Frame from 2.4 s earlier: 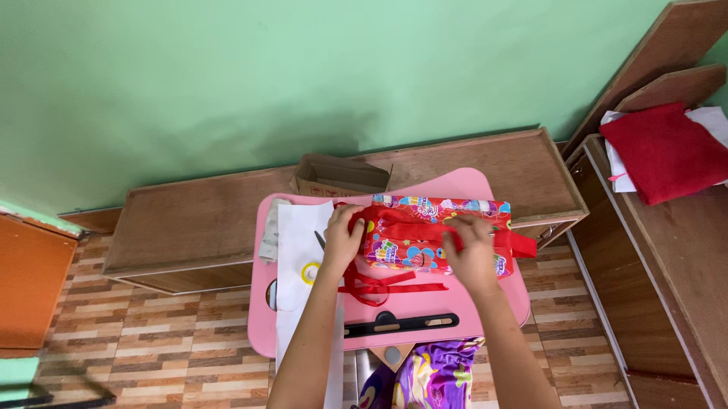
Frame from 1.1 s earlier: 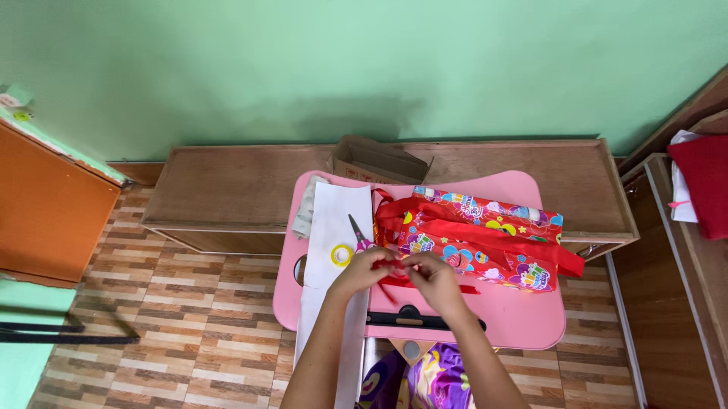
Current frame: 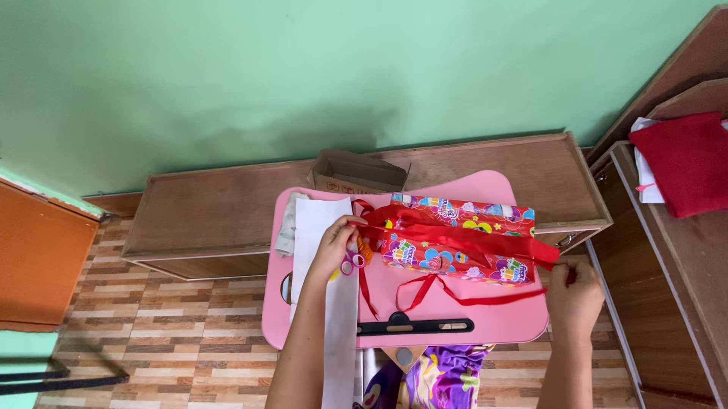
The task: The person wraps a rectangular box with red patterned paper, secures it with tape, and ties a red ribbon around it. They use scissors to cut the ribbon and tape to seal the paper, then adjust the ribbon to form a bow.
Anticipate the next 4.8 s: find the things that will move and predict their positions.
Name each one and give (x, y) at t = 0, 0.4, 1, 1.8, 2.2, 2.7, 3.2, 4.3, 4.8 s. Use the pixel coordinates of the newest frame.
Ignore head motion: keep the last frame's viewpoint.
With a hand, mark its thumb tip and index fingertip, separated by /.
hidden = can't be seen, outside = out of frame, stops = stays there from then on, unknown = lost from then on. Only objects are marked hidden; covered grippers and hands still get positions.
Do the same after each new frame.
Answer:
thin red ribbon: (466, 256) (462, 257) (437, 259) (431, 267) (431, 263) (432, 267) (429, 262) (471, 198) (474, 210)
wide red ribbon: (457, 237) (457, 237) (457, 237) (460, 231) (459, 223) (460, 204) (494, 236) stops
left hand: (351, 228)/(365, 226) (376, 229)/(392, 220) (426, 251)/(442, 225) (361, 232)/(358, 222) (352, 242)/(346, 228) (359, 223)/(363, 217) (352, 182)/(356, 184) (391, 209)/(391, 212) (368, 214)/(367, 217)
right hand: (565, 266)/(560, 268) (518, 259)/(522, 248) (432, 257)/(434, 257) (435, 246)/(437, 240) (430, 243)/(432, 235) (432, 244)/(432, 235) (433, 240)/(435, 234) (543, 195)/(527, 195) (571, 210)/(556, 211)

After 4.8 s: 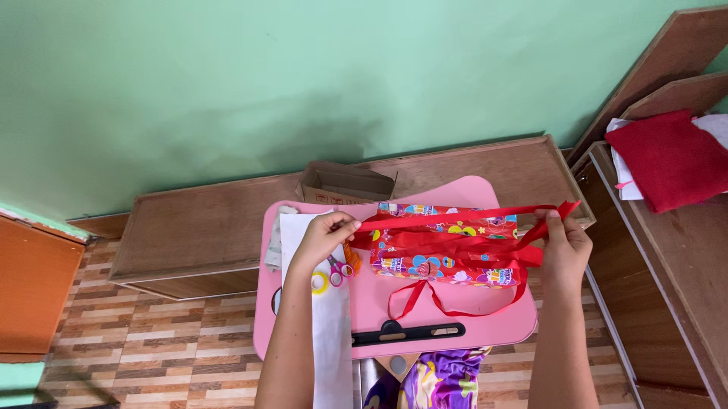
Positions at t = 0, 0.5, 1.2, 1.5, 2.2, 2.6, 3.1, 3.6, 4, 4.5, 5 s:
thin red ribbon: (461, 216) (442, 228) (397, 242) (396, 238) (397, 237) (396, 232) (392, 221) (396, 226) (398, 226) (397, 232) (402, 242)
left hand: (357, 225)/(357, 227) (369, 223)/(373, 224) (393, 233)/(403, 236) (390, 225)/(401, 233) (393, 238)/(403, 234) (389, 231)/(396, 224) (392, 225)/(400, 220) (394, 225)/(395, 222) (402, 234)/(401, 225) (392, 224)/(401, 244) (398, 233)/(392, 245)
right hand: (554, 212)/(540, 213) (492, 220)/(490, 213) (404, 241)/(405, 236) (404, 238)/(407, 233) (399, 240)/(406, 223) (406, 235)/(408, 231) (400, 231)/(396, 233) (402, 228)/(405, 216) (403, 229)/(405, 219) (405, 237)/(404, 227) (396, 262)/(391, 251)

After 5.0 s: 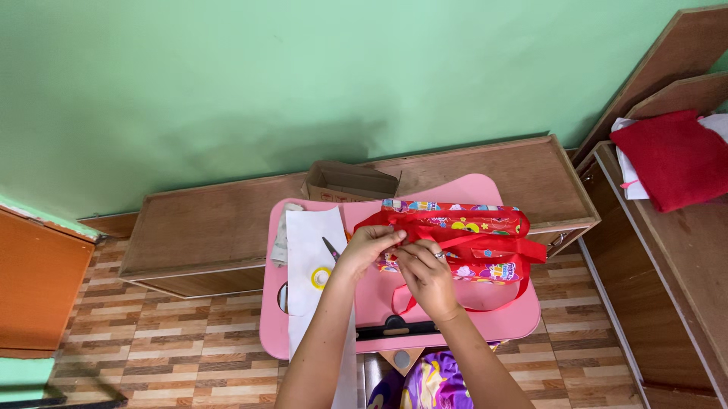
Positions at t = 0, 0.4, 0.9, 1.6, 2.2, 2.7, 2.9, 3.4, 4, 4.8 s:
thin red ribbon: (406, 241) (409, 242) (405, 239) (364, 235) (310, 240) (341, 278) (350, 281) stops
left hand: (401, 233)/(396, 245) (407, 239)/(400, 243) (399, 236)/(396, 232) (338, 241)/(345, 235) (277, 209)/(282, 209) (303, 224)/(289, 209) (345, 219)/(328, 198) (423, 228)/(416, 196) (430, 244)/(425, 212) (430, 235)/(427, 203)
right hand: (400, 262)/(395, 250) (402, 264)/(398, 252) (414, 255)/(413, 245) (419, 267)/(438, 220) (370, 278)/(373, 226) (387, 255)/(393, 232) (413, 238)/(425, 214) (439, 225)/(452, 199) (436, 231)/(450, 203) (436, 231)/(451, 205)

